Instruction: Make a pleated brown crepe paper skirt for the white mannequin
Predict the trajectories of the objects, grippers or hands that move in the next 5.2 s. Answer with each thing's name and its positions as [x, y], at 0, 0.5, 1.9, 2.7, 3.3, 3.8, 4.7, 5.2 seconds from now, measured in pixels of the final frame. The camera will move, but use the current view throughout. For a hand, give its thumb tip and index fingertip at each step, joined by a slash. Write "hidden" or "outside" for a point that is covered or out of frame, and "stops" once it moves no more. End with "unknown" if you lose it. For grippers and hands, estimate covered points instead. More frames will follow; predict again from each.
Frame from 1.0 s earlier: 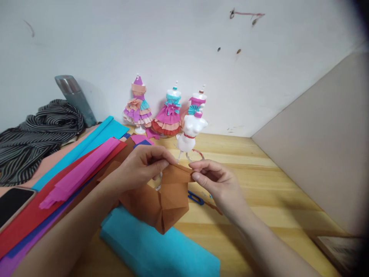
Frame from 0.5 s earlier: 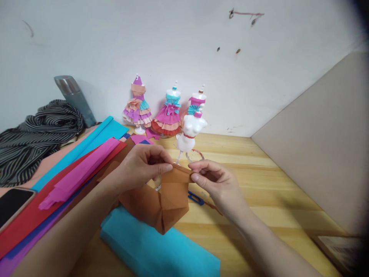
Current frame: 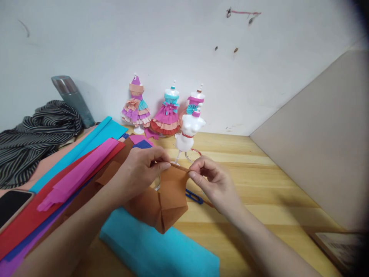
brown crepe paper strip: [168, 196] [171, 196] [170, 189] stops
left hand: [168, 163]/[167, 167] [169, 161]/[166, 166] [172, 162]/[171, 167] [167, 159]/[172, 159] [167, 156]/[177, 159] [171, 162]/[171, 162] [165, 165]/[168, 165] [171, 161]/[174, 156]
right hand: [188, 172]/[192, 176] [188, 163]/[193, 167] [194, 163]/[196, 160] [198, 169]/[197, 170] [199, 169]/[195, 168] [197, 165]/[197, 169] [194, 172]/[195, 178] [200, 169]/[202, 170]

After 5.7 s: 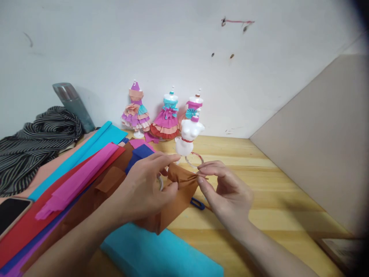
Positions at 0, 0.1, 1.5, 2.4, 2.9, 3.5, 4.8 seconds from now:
brown crepe paper strip: [175, 202] [177, 187] [172, 197] [171, 198] stops
left hand: [173, 181]/[183, 157] [185, 196]/[186, 158] [171, 177]/[171, 163] [172, 172]/[171, 174] [170, 171]/[169, 177] [170, 171]/[169, 181] [164, 168]/[167, 175]

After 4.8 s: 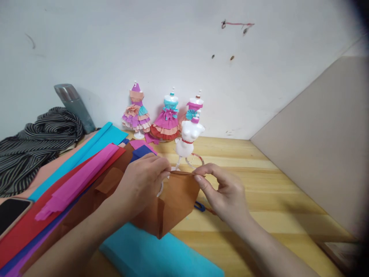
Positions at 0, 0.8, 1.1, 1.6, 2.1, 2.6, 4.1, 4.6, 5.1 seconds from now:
brown crepe paper strip: [172, 202] [173, 206] [173, 204] [170, 202] [165, 194] [165, 210] stops
left hand: [165, 169]/[167, 176] [180, 176]/[175, 181] [171, 172]/[172, 180] [168, 169]/[166, 174] [175, 159]/[173, 165] [154, 211]/[157, 220] [153, 213]/[152, 224] stops
right hand: [198, 175]/[197, 179] [197, 178]/[197, 182] [196, 177]/[196, 182] [191, 172]/[194, 176] [196, 161]/[199, 161] [183, 203]/[182, 207] [182, 205]/[188, 210] [184, 205]/[190, 211] [184, 205]/[187, 202]

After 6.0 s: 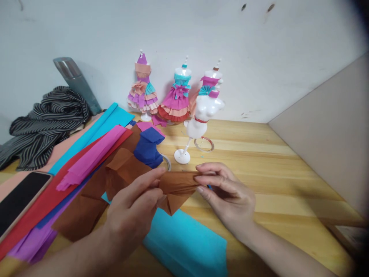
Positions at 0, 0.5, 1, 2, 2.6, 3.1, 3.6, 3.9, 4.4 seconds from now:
brown crepe paper strip: [173, 188] [174, 189] [175, 188] [174, 188] [174, 189] [173, 196] stops
left hand: [156, 191]/[165, 197] [159, 194]/[166, 205] [157, 191]/[166, 197] [157, 188]/[167, 195] [161, 186]/[168, 189] [165, 193]/[170, 203] [160, 194]/[165, 202] [158, 189]/[162, 195] [161, 190]/[166, 199]
right hand: [198, 183]/[195, 181] [199, 184]/[196, 184] [203, 184]/[196, 182] [201, 183]/[198, 188] [198, 187]/[196, 190] [174, 208]/[172, 188] [190, 191]/[192, 196] [207, 179]/[207, 180] [178, 203]/[177, 187]

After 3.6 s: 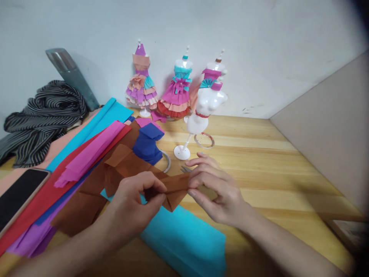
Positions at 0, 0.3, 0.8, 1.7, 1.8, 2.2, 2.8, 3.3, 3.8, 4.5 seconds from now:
right hand: [190, 187]/[191, 192] [207, 176]/[207, 177] [177, 199]/[176, 184] [200, 181]/[188, 181] [200, 181]/[191, 185] [202, 182]/[192, 181] [189, 192]/[186, 187] [187, 185]/[188, 189] [197, 182]/[194, 187] [195, 182]/[192, 179]

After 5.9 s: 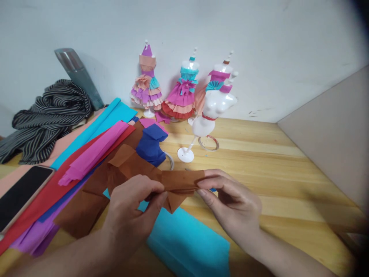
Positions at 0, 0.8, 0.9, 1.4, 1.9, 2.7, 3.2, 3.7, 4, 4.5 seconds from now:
left hand: [162, 188]/[164, 197] [165, 195]/[166, 208] [164, 194]/[166, 208] [163, 193]/[172, 195] [158, 190]/[167, 192] [163, 196]/[169, 203] [166, 200]/[172, 211] [166, 197]/[177, 200] [163, 196]/[177, 196] [162, 194]/[175, 196]
right hand: [200, 187]/[199, 190] [200, 188]/[206, 196] [201, 188]/[207, 196] [201, 188]/[202, 190] [201, 188]/[200, 191] [201, 189]/[206, 198] [200, 189]/[211, 198] [201, 189]/[203, 191] [200, 190]/[200, 191] [201, 189]/[202, 194]

